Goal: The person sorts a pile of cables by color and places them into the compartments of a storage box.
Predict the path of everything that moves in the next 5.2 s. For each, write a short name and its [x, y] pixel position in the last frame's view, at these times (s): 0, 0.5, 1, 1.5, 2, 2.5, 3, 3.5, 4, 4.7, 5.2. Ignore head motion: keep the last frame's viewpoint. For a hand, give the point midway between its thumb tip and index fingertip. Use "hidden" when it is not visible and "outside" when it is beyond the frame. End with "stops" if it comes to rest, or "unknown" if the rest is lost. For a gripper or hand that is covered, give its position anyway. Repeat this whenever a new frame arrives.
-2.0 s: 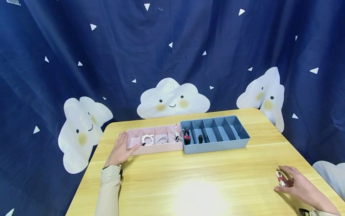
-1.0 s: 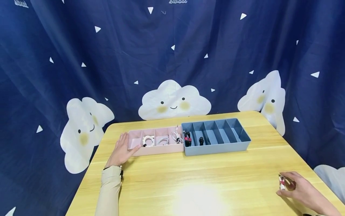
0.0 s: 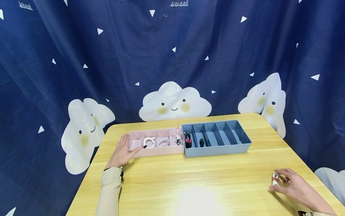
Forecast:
coiled white cable with red tie: [275, 179] [268, 173] [258, 165] [249, 158] [242, 153] [235, 149] [228, 144] [221, 141] [214, 138] [201, 133] [194, 131]
right hand: [272, 179] [265, 174] [255, 167] [247, 161] [239, 156] [232, 150] [225, 146] [219, 142] [211, 139] [198, 135] [190, 133]

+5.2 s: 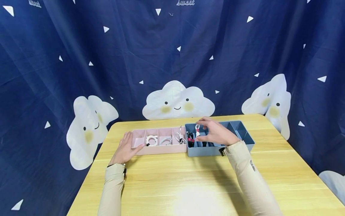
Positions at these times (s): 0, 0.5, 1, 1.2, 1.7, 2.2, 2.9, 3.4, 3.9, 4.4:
coiled white cable with red tie: [197, 131] [189, 130] [178, 130] [174, 131] [166, 131] [158, 132] [148, 135] [144, 137] [142, 137] [140, 138]
right hand: [194, 132] [185, 131] [175, 132] [170, 132] [162, 133] [154, 134] [144, 136] [140, 138] [138, 139] [137, 140]

